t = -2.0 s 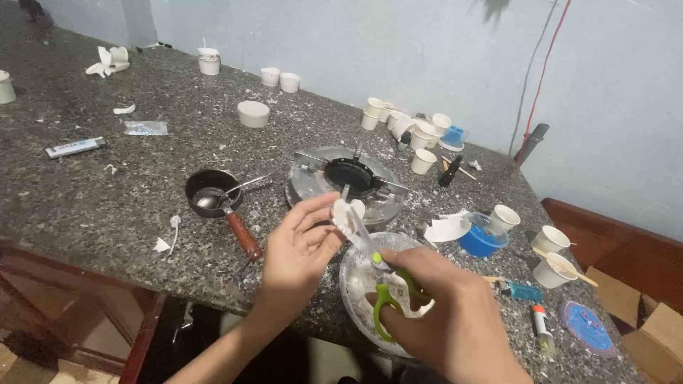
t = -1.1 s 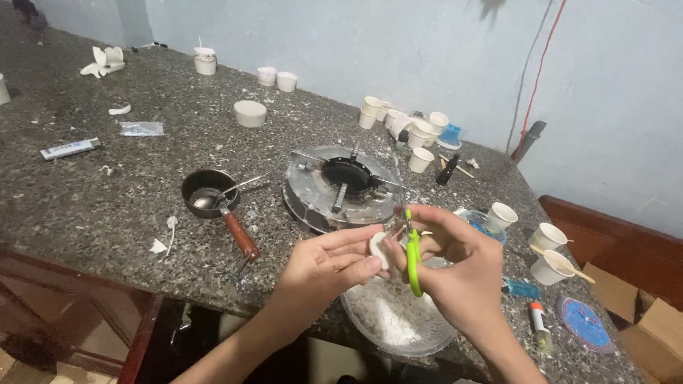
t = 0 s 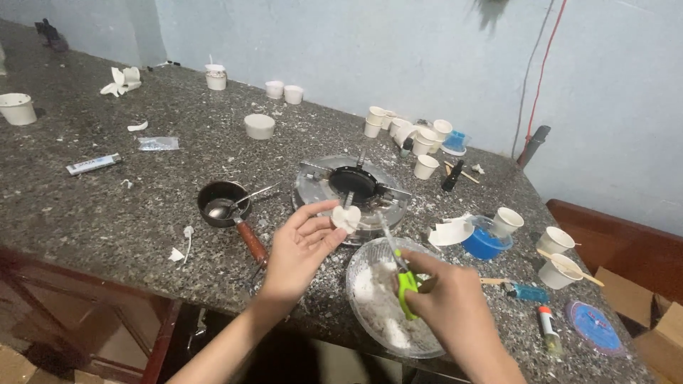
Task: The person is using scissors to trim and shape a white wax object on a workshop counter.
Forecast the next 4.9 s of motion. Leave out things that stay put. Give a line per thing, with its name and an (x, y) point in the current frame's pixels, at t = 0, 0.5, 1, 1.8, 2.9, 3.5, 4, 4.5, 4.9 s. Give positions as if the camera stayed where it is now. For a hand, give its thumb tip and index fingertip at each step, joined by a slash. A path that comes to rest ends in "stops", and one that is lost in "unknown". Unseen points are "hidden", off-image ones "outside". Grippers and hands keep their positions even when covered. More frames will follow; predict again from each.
green-handled scissors: (400, 262) (385, 275) (383, 265) (380, 270) (399, 273) (409, 273) (404, 277) (462, 252) (472, 255)
heart-shaped white wax candle: (346, 219) (344, 224) (343, 216) (352, 226) (353, 228) (356, 227) (361, 234) (350, 224) (256, 164)
left hand: (345, 236)/(337, 205) (350, 244)/(338, 210) (336, 227)/(338, 199) (355, 245)/(352, 207) (361, 254)/(354, 208) (361, 255)/(355, 209) (365, 258)/(360, 215) (348, 237)/(360, 206) (243, 164)/(268, 160)
right hand: (405, 295)/(399, 252) (376, 301)/(382, 269) (383, 295)/(384, 257) (369, 287)/(371, 259) (393, 292)/(391, 261) (401, 294)/(402, 270) (403, 301)/(415, 301) (444, 267)/(460, 244) (446, 253)/(457, 255)

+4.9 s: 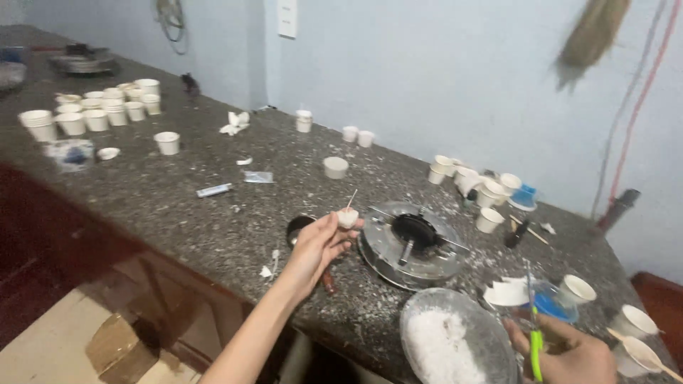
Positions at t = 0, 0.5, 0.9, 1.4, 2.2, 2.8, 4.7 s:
green-handled scissors: (535, 329) (536, 330) (554, 331) (555, 337) outside outside (587, 285)
heart-shaped white wax candle: (347, 218) (280, 206) (270, 213) stops
left hand: (337, 216)/(354, 213) (279, 206)/(277, 202) (265, 211)/(264, 204) (282, 209)/(279, 206) (372, 228)/(382, 218) (464, 285)/(477, 233) (412, 358)/(420, 324)
right hand: (506, 322)/(519, 325) (549, 334)/(524, 327) (564, 350)/(552, 325) outside/(534, 332) outside outside (573, 291)/(586, 295)

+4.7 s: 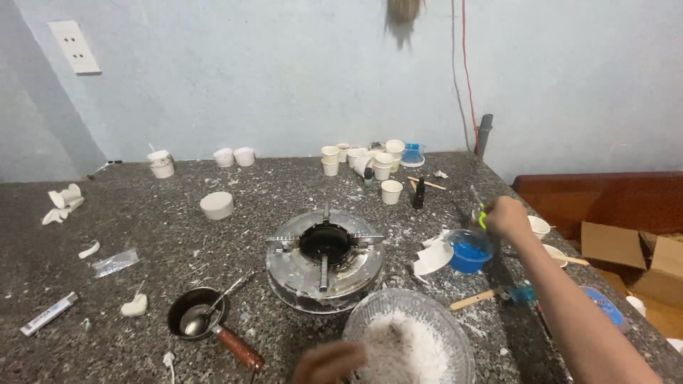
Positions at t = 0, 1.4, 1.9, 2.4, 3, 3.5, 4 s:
green-handled scissors: (481, 211) (366, 312) (418, 341) (415, 356) (391, 334) (381, 340) (373, 360)
white paper cup mold: hidden (326, 347) (308, 343) (301, 332) (289, 329) (295, 318) (297, 332)
round white wax candle: hidden (336, 337) (312, 336) (306, 327) (304, 319) (303, 313) hidden
left hand: outside/(359, 344) (342, 366)/(331, 302) (322, 344)/(310, 312) (327, 345)/(308, 303) (293, 335)/(311, 310) (300, 335)/(294, 294) (290, 337)/(305, 306)
right hand: (473, 222)/(484, 219) (346, 358)/(362, 328) (414, 376)/(400, 332) outside/(390, 347) (410, 366)/(390, 331) (406, 370)/(385, 339) outside/(373, 349)

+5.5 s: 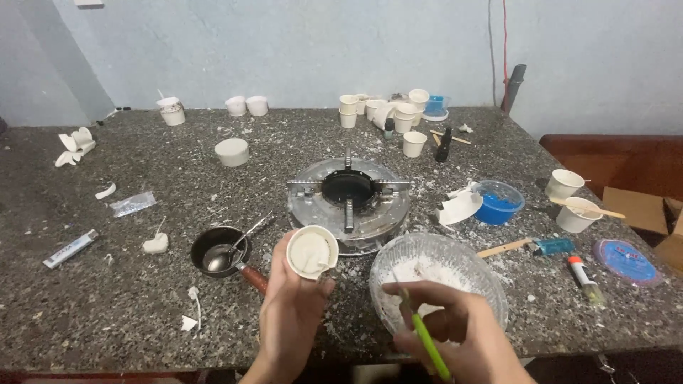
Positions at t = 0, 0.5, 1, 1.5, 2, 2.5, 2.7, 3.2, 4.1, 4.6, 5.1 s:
green-handled scissors: (414, 318) (369, 245) (354, 249) (406, 203) (345, 262) (328, 270) (323, 280) (354, 255) (340, 245) (337, 246) (358, 242)
white paper cup mold: (312, 254) (335, 260) (326, 265) (260, 241) (299, 255) (301, 269) (293, 266) (298, 265) (313, 259) (313, 279) (326, 254)
round white wax candle: (311, 254) (334, 259) (325, 265) (254, 241) (299, 255) (301, 269) (295, 267) (301, 264) (312, 260) (301, 274) (320, 255)
left hand: (307, 273)/(306, 230) (311, 259)/(325, 231) (325, 272)/(321, 232) (246, 245)/(273, 220) (292, 265)/(318, 256) (288, 263)/(304, 242) (274, 255)/(314, 255) (266, 241)/(320, 272) (320, 265)/(328, 265) (285, 250)/(330, 278) (311, 253)/(339, 240)
right hand: (392, 335)/(381, 300) (343, 263)/(357, 257) (343, 264)/(351, 264) (376, 213)/(386, 217) (314, 268)/(329, 271) (305, 289)/(314, 300) (309, 292)/(313, 307) (322, 277)/(344, 297) (322, 261)/(327, 270) (313, 275)/(330, 290) (340, 269)/(342, 278)

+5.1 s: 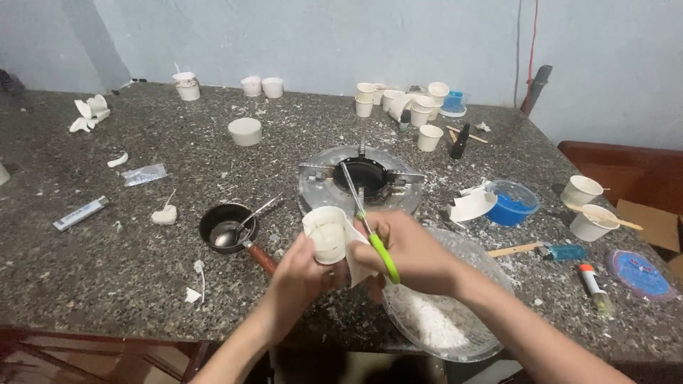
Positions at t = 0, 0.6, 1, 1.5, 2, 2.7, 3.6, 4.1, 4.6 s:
green-handled scissors: (369, 229) (365, 222) (373, 217) (365, 223) (369, 220) (372, 210) (361, 224) (372, 199) (382, 196)
white paper cup mold: (334, 240) (333, 237) (343, 244) (347, 246) (346, 243) (355, 248) (377, 287) (374, 274) (352, 254)
round white wax candle: (328, 241) (332, 241) (323, 253) (338, 251) (338, 250) (325, 255) (334, 247) (337, 247) (317, 234)
left hand: (319, 238)/(347, 227) (340, 254)/(347, 232) (312, 249)/(346, 237) (335, 256)/(339, 243) (337, 257)/(343, 233) (312, 248)/(334, 223) (344, 259)/(336, 230) (344, 259)/(341, 240) (319, 237)/(335, 231)
right hand: (349, 255)/(350, 264) (344, 242)/(346, 224) (342, 239)/(357, 256) (339, 240)/(345, 249) (342, 234)/(351, 248) (334, 233)/(345, 245) (335, 243)/(359, 244) (345, 211)/(361, 235) (341, 197)/(357, 232)

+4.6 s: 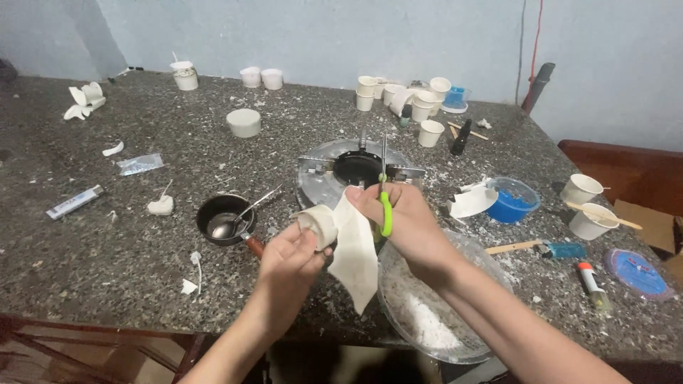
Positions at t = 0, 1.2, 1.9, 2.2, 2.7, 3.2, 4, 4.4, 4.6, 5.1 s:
green-handled scissors: (384, 189) (368, 214) (358, 227) (369, 214) (380, 200) (384, 198) (475, 176) (616, 129) (642, 149) (508, 155)
white paper cup mold: (352, 247) (344, 275) (326, 299) (333, 283) (342, 240) (350, 231) (399, 201) (513, 148) (548, 155) (455, 190)
round white wax candle: (317, 227) (329, 247) (328, 253) (330, 248) (325, 237) (326, 236) (292, 223) (289, 223) (295, 227) (309, 232)
left hand: (319, 230)/(335, 224) (323, 239)/(328, 221) (325, 243)/(337, 233) (321, 239)/(335, 227) (309, 230)/(327, 217) (348, 260)/(321, 208) (259, 217)/(315, 204) (257, 216)/(314, 207) (270, 220)/(317, 212) (333, 251)/(314, 213)
right hand: (343, 190)/(359, 225) (337, 240)/(342, 234) (339, 247)/(360, 264) (348, 240)/(356, 254) (346, 218)/(347, 230) (352, 216)/(352, 227) (430, 170)/(421, 176) (563, 124)/(562, 129) (596, 129)/(587, 149) (484, 178)/(501, 139)

